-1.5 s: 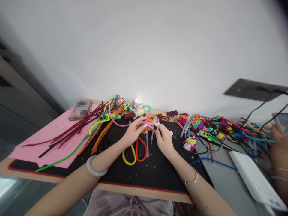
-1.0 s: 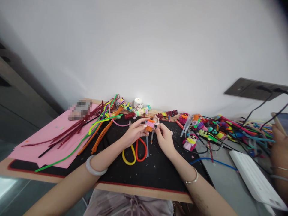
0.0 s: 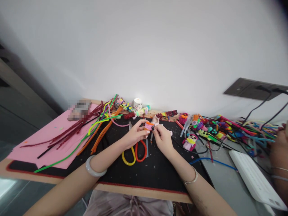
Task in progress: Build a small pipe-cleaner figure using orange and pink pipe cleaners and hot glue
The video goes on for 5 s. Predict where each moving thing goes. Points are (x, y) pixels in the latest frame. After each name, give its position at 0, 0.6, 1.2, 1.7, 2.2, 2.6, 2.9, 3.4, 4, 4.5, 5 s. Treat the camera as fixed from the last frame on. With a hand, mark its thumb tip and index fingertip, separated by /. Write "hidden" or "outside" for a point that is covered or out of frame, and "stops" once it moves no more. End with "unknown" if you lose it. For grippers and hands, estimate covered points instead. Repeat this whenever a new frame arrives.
orange and pink pipe-cleaner figure: (149, 127) (150, 127) (149, 127) (149, 127) (149, 127) (148, 127) (148, 126) (149, 126) (146, 123) stops
left hand: (151, 132)/(150, 123) (151, 132)/(151, 123) (150, 128)/(150, 123) (150, 129)/(151, 124) (150, 128)/(150, 123) (149, 127)/(149, 123) (148, 128)/(150, 122) (147, 129)/(152, 124) (145, 124)/(146, 118) (144, 122)/(144, 117) (146, 126)/(148, 118)
right hand: (155, 130)/(154, 134) (156, 129)/(155, 133) (155, 129)/(154, 134) (154, 129)/(154, 134) (153, 130)/(152, 133) (153, 130)/(152, 133) (153, 130)/(152, 134) (151, 133)/(150, 137) (158, 130)/(156, 122) (161, 133)/(162, 122) (156, 131)/(155, 119)

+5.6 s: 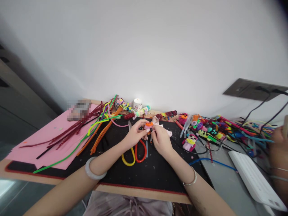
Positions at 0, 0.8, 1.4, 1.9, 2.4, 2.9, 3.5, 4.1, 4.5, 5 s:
orange and pink pipe-cleaner figure: (149, 126) (148, 130) (147, 133) stops
left hand: (150, 130)/(150, 124) (151, 135)/(144, 129) (151, 137)/(143, 134) (150, 136)/(144, 136) (150, 136)/(144, 135) (150, 139)/(143, 135) (150, 137)/(143, 136) (151, 140)/(143, 136) (149, 138)/(142, 136) (148, 137)/(142, 136)

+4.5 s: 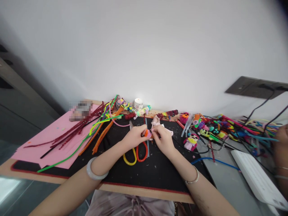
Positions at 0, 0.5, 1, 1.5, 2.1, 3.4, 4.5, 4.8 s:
orange and pink pipe-cleaner figure: (148, 134) (147, 133) (148, 134) (147, 134) (147, 133) (144, 119) stops
left hand: (150, 137)/(143, 136) (149, 137)/(143, 136) (148, 137)/(143, 136) (152, 141)/(144, 136) (151, 137)/(144, 136) (142, 120)/(141, 117) stops
right hand: (153, 131)/(152, 134) (153, 132)/(152, 134) (154, 131)/(152, 133) (154, 131)/(152, 133) (153, 133)/(152, 136) (160, 129)/(161, 123) (156, 128)/(154, 126) (156, 128)/(154, 126)

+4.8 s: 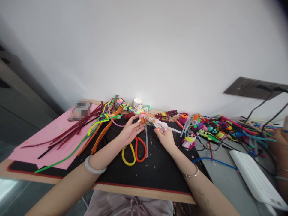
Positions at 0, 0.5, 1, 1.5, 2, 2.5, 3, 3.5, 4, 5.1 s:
orange and pink pipe-cleaner figure: (143, 117) (143, 117) (142, 117) (142, 118) (143, 117) (142, 117) (140, 116) (142, 117) (150, 128) (151, 128)
pale pink hot glue gun: (159, 124) (159, 124) (160, 124) (160, 124) (160, 124) (160, 124) (160, 124) (155, 125) (154, 120) (154, 120)
left hand: (142, 122)/(140, 116) (141, 121)/(139, 115) (141, 121)/(139, 115) (140, 121)/(139, 116) (140, 122)/(140, 116) (140, 121)/(139, 115) (138, 120)/(137, 115) (139, 119)/(139, 115) (146, 125)/(150, 124) (150, 132)/(150, 122)
right hand: (155, 128)/(154, 126) (156, 128)/(154, 127) (156, 128)/(154, 127) (156, 128)/(155, 128) (156, 128)/(154, 128) (156, 128)/(155, 128) (157, 127)/(156, 127) (157, 130)/(159, 119) (152, 132)/(151, 122) (152, 132)/(152, 124)

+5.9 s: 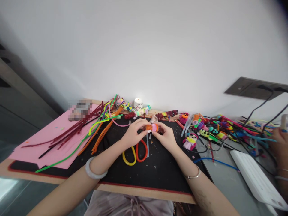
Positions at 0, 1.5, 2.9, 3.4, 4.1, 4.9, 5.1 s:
left hand: (149, 130)/(153, 125) (148, 130)/(151, 131) (149, 132)/(151, 126) (150, 131)/(150, 125) (150, 132)/(149, 127) stops

